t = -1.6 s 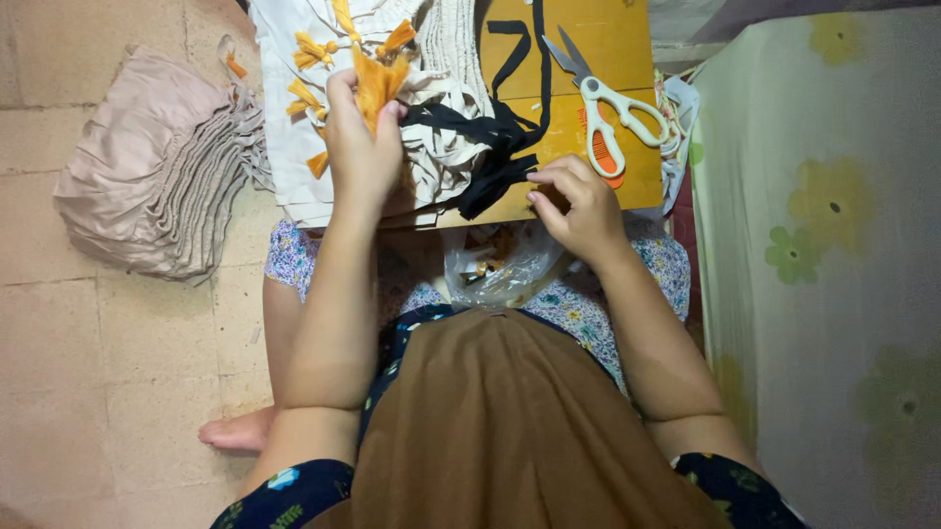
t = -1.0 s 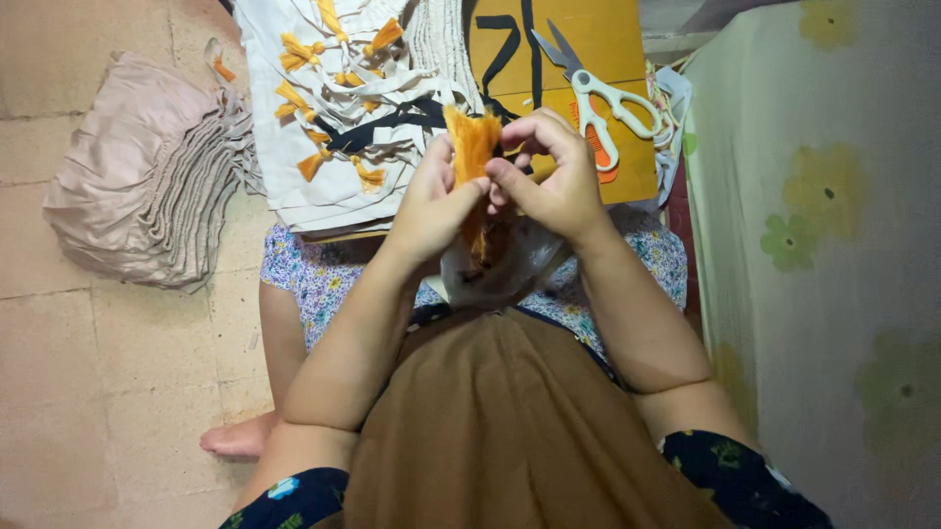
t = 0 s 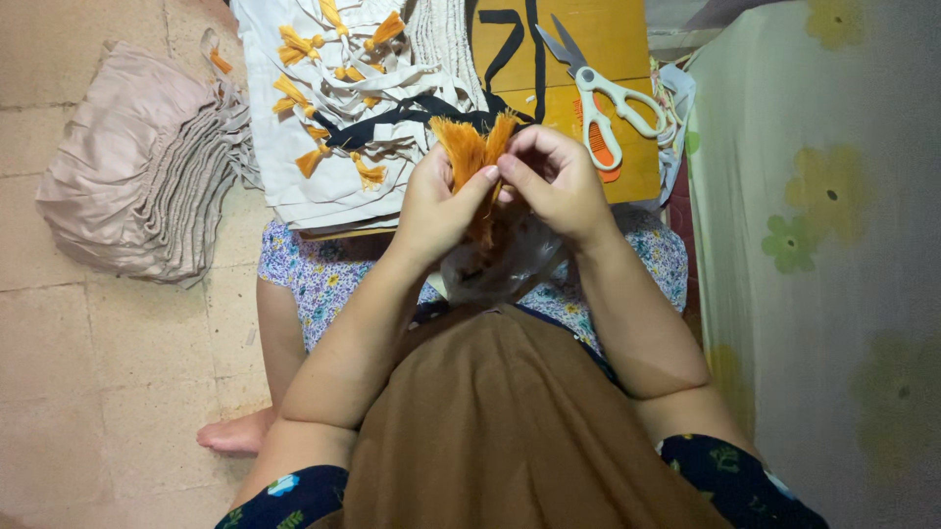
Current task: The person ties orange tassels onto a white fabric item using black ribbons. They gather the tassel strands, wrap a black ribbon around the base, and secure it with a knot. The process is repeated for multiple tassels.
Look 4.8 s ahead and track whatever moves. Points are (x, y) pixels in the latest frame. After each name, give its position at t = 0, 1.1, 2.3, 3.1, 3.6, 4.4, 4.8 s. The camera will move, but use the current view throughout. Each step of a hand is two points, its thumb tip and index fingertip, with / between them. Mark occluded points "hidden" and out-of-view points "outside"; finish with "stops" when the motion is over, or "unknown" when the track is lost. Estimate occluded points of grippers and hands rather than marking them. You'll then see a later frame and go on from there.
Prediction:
large bundle of orange threads: (478, 176) (480, 175) (392, 150) (439, 160) (440, 162) (480, 174) (483, 179)
small bunch of orange threads: hidden (518, 137) (596, 159) (566, 134) (560, 161) hidden hidden
left hand: (494, 167)/(487, 146) (497, 153)/(501, 138) (402, 119)/(414, 161) (455, 140)/(449, 148) (448, 141)/(448, 139) (491, 156)/(494, 148) (508, 173)/(505, 145)
right hand: (500, 157)/(504, 162) (508, 152)/(511, 156) (588, 148)/(588, 134) (586, 131)/(565, 107) (563, 175)/(550, 179) (518, 158)/(513, 152) (509, 157)/(511, 162)

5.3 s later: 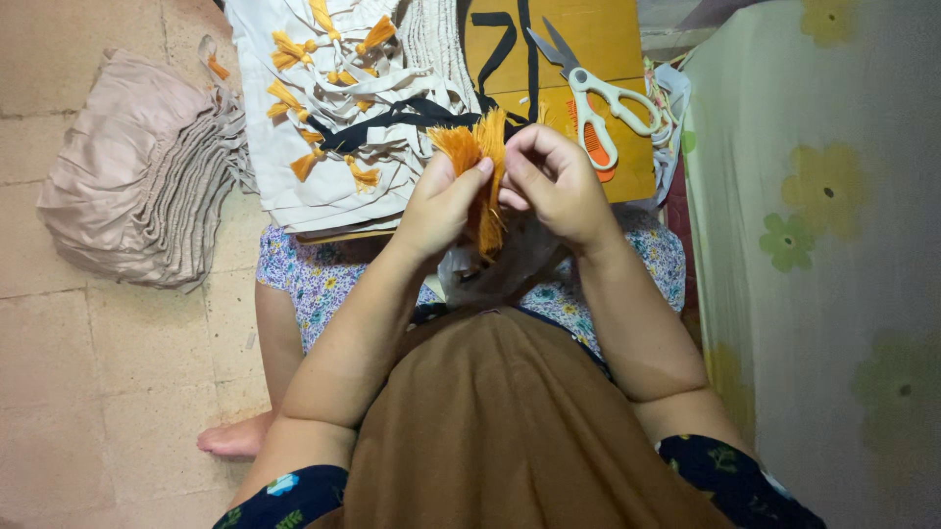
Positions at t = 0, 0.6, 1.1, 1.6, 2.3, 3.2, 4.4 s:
large bundle of orange threads: (479, 179) (478, 182) (477, 186) (476, 184) (404, 173) (374, 118) (374, 118)
small bunch of orange threads: hidden hidden hidden (497, 174) (530, 158) (531, 154) (485, 151)
left hand: (485, 161)/(498, 151) (484, 163)/(495, 144) (473, 159)/(488, 149) (478, 157)/(487, 147) (386, 121)/(404, 145) (530, 176)/(524, 146) (467, 136)/(506, 154)
right hand: (508, 152)/(501, 156) (500, 163)/(505, 163) (498, 169)/(508, 174) (498, 165)/(504, 167) (561, 126)/(569, 132) (533, 143)/(545, 140) (527, 159)/(513, 144)

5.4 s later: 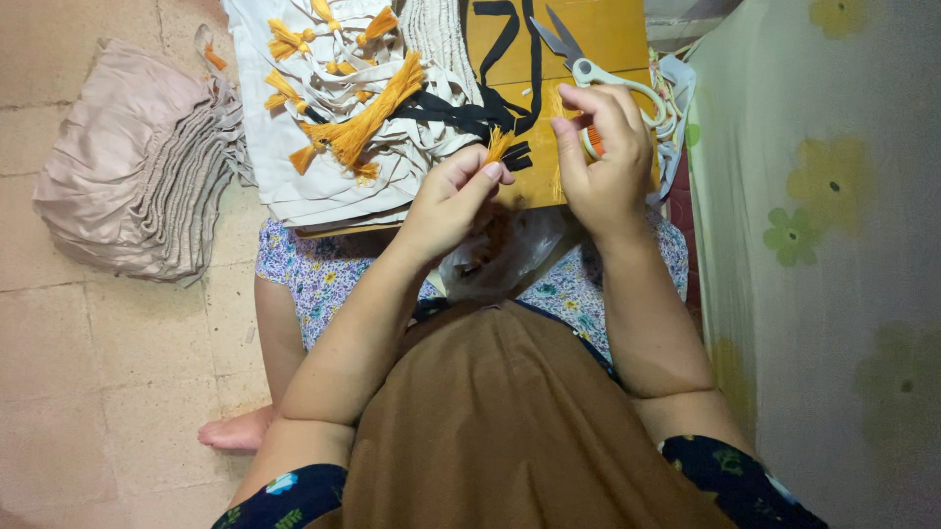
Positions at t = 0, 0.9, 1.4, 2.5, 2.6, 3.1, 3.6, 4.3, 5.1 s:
small bunch of orange threads: (493, 157) (485, 152) (464, 151) (460, 149) (461, 149) (462, 151) (469, 155) (462, 153) (409, 139)
left hand: (497, 166)/(507, 183) (484, 147)/(506, 161) (483, 141)/(492, 149) (476, 141)/(486, 146) (478, 141)/(488, 145) (481, 143)/(490, 149) (487, 147)/(492, 148) (478, 144)/(484, 144) (429, 132)/(430, 141)
right hand: (560, 113)/(561, 90) (515, 151)/(514, 156) (514, 154)/(514, 156) (526, 147)/(516, 138) (522, 158)/(522, 141) (501, 168)/(507, 175) (494, 166)/(500, 172) (495, 185)/(493, 153) (566, 211)/(561, 216)

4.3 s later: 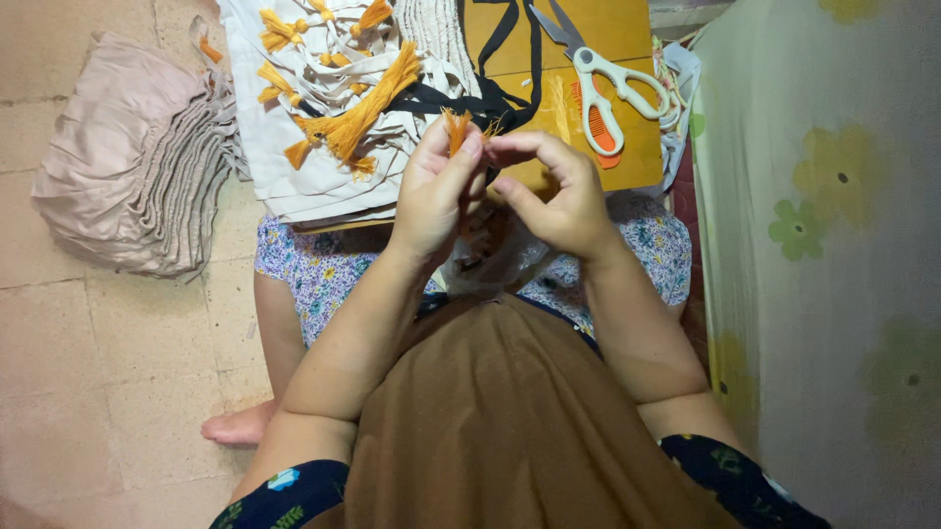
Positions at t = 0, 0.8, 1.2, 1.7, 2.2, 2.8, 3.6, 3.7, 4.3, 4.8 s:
small bunch of orange threads: (460, 145) (405, 132) (449, 144) (454, 144) (462, 149) (452, 149) (386, 136) (412, 139) (481, 194) (509, 155)
left hand: (476, 136)/(482, 137) (426, 124)/(427, 134) (468, 139)/(474, 149) (481, 142)/(481, 146) (486, 143)/(489, 144) (458, 127)/(471, 136) (387, 104)/(409, 121) (412, 112)/(445, 122) (446, 120)/(514, 121) (505, 169)/(512, 159)
right hand: (494, 179)/(491, 145) (567, 205)/(561, 210) (551, 147)/(552, 149) (542, 124)/(530, 117) (498, 145)/(500, 138) (523, 136)/(526, 137) (548, 178)/(550, 182) (543, 150)/(541, 156) (490, 169)/(467, 146) (531, 121)/(522, 130)

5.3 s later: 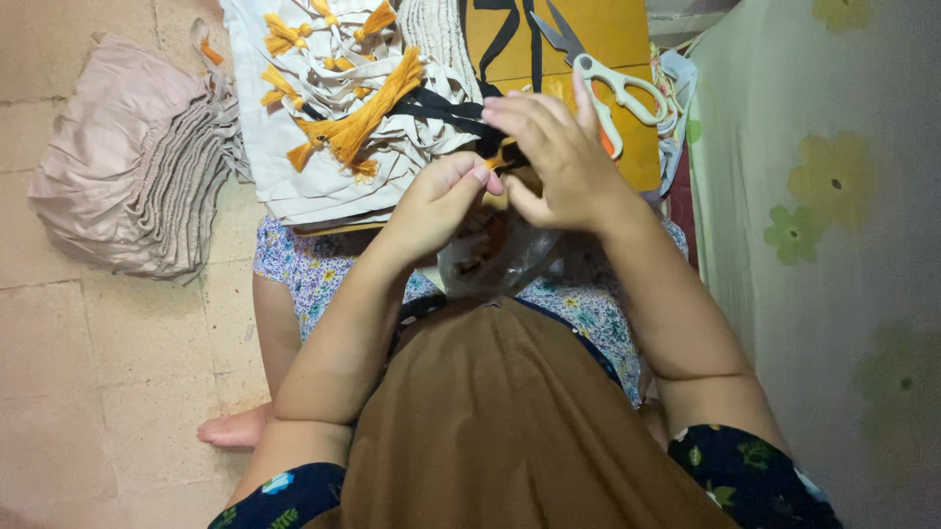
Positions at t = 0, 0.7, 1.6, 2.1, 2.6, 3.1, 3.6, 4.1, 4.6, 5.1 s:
small bunch of orange threads: (494, 163) (505, 163) (502, 170) (508, 168) (514, 163) (496, 155) (511, 173) (507, 169) (567, 129) (594, 130)
left hand: (487, 169)/(499, 192) (490, 171)/(499, 198) (494, 173)/(502, 200) (498, 170)/(514, 196) (492, 193)/(491, 132) (492, 166)/(529, 166) (505, 183)/(501, 193) (509, 180)/(506, 191) (523, 166)/(510, 125) (504, 162)/(493, 166)
right hand: (506, 177)/(486, 117) (522, 124)/(515, 129) (501, 166)/(498, 154) (503, 161)/(501, 146) (520, 146)/(506, 143) (496, 150)/(491, 132) (500, 173)/(498, 164) (507, 161)/(502, 143) (589, 113)/(589, 130) (618, 120)/(617, 130)

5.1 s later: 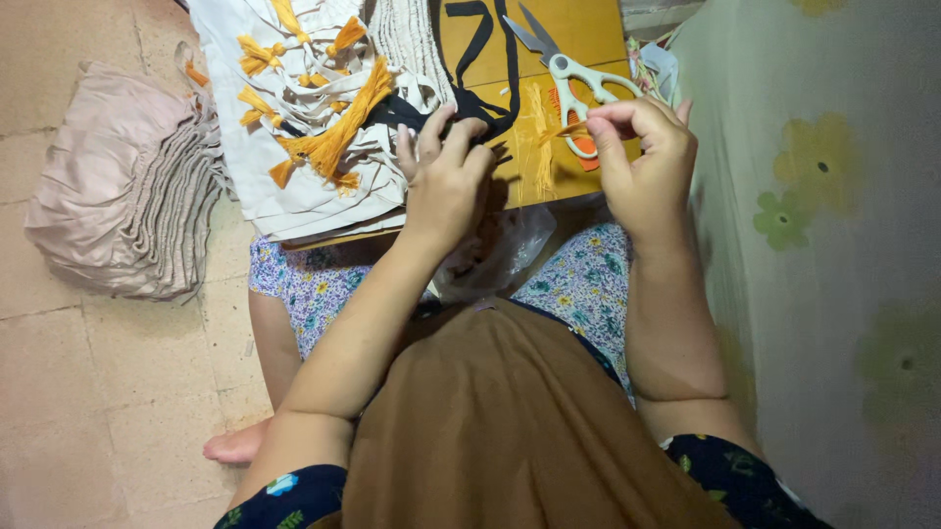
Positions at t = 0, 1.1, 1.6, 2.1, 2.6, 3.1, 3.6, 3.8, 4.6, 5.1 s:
small bunch of orange threads: (570, 129) (474, 177) (477, 178) (477, 176) (483, 178) (488, 173) (488, 187) (487, 190) (485, 183) (488, 174)
black ribbon: (473, 147) (468, 163) (466, 163) (471, 164) (480, 175) (482, 169) (474, 170) (473, 168) (472, 164) (474, 157)
left hand: (486, 166)/(476, 171) (475, 185)/(466, 193) (474, 180)/(462, 191) (472, 181)/(473, 175) (478, 185)/(478, 188) (478, 183)/(485, 183) (479, 191)/(485, 189) (487, 194)/(489, 190) (481, 171)/(472, 198) (483, 179)/(483, 192)
right hand: (593, 118)/(593, 128) (474, 170)/(471, 171) (506, 157)/(469, 172) (514, 172)/(482, 144) (488, 189)/(493, 180) (489, 182)/(495, 168) (496, 207)/(490, 152) (490, 197)/(483, 180) (491, 185)/(493, 190) (511, 154)/(501, 152)

